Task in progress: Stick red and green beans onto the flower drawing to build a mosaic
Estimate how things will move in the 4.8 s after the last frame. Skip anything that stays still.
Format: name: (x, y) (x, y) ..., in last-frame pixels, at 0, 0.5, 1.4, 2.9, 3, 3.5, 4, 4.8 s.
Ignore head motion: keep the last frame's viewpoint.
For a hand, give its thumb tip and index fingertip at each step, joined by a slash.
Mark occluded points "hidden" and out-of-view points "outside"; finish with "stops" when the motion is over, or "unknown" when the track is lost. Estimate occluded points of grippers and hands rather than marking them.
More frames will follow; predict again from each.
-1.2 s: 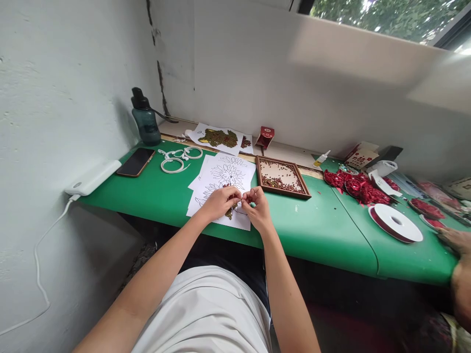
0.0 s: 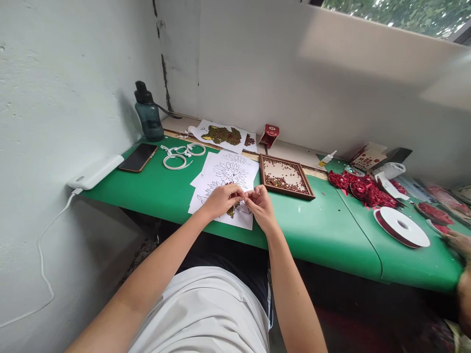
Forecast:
right hand: (244, 196)/(256, 195) (245, 196)/(255, 196) (244, 196)/(255, 196) (243, 207)/(245, 203) (244, 207)/(246, 203) (252, 200)/(257, 199) (254, 200)/(258, 199) (275, 181)/(273, 179)

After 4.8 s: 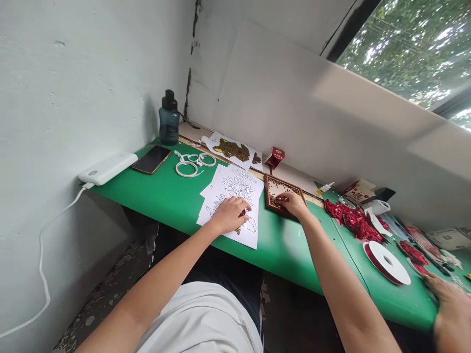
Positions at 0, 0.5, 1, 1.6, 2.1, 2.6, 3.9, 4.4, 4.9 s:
right hand: (278, 202)/(276, 200) (282, 197)/(280, 197) (286, 197)/(287, 196) (287, 194)/(287, 197) (284, 197)/(285, 198) unknown

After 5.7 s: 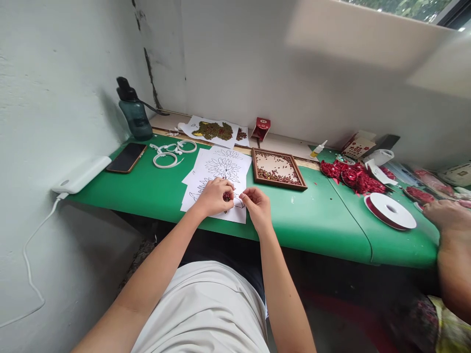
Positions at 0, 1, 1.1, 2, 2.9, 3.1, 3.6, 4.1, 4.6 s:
left hand: (231, 200)/(231, 202) (233, 197)/(236, 193) (233, 196)/(236, 192) (235, 196)/(241, 190) (224, 182)/(231, 179) (229, 189)/(236, 186) (230, 190)/(235, 185) (230, 190)/(232, 180) (229, 190)/(232, 181)

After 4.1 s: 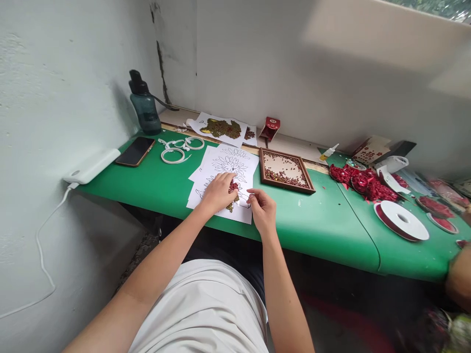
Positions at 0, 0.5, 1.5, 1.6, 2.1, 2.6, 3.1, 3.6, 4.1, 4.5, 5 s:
left hand: (236, 189)/(239, 180) (235, 189)/(238, 180) (230, 187)/(238, 187) (235, 191)/(241, 191) (244, 199)/(246, 197) (243, 197)/(243, 198) (242, 197)/(242, 199) (239, 196)/(241, 197) (232, 189)/(237, 191) (238, 194)/(240, 184) (237, 193)/(240, 185)
right hand: (251, 195)/(246, 193) (250, 196)/(246, 194) (247, 194)/(246, 195) (245, 194)/(247, 196) (247, 192)/(245, 201) (246, 193)/(242, 203) (245, 194)/(244, 199) (243, 195)/(242, 200) (254, 196)/(248, 187) (245, 198)/(242, 179) (250, 198)/(247, 181)

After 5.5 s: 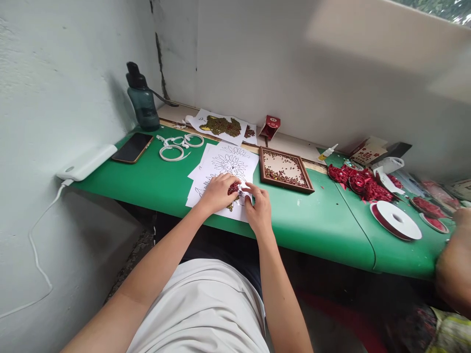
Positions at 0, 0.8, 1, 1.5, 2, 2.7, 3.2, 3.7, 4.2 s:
left hand: (236, 191)/(241, 186) (234, 190)/(241, 187) (235, 190)/(241, 188) (236, 191)/(241, 188) (236, 190)/(241, 189) (236, 191)/(241, 189) (236, 191)/(241, 188) (236, 192)/(242, 188) (245, 198)/(243, 180)
right hand: (249, 197)/(243, 183) (248, 199)/(242, 186) (248, 199)/(241, 186) (249, 200)/(241, 188) (246, 200)/(242, 186) (244, 199)/(244, 188) (246, 198)/(246, 186) (242, 198)/(244, 187) (260, 193)/(264, 187)

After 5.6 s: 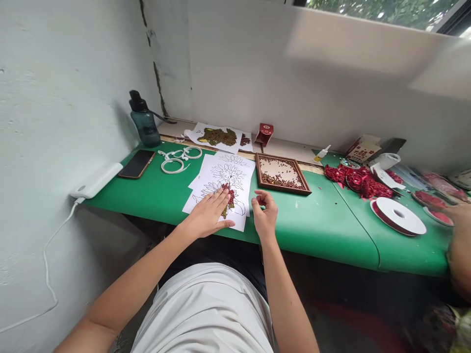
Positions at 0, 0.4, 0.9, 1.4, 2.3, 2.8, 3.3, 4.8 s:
left hand: (234, 223)/(232, 196) (233, 214)/(233, 195) (214, 229)/(217, 203) (213, 224)/(219, 208) (225, 212)/(229, 198) (224, 200)/(226, 188) (223, 197)/(224, 189) (234, 201)/(238, 197)
right hand: (254, 198)/(254, 193) (253, 199)/(253, 194) (254, 200)/(252, 195) (252, 200)/(249, 196) (248, 199)/(247, 196) (286, 167)/(285, 162) unknown

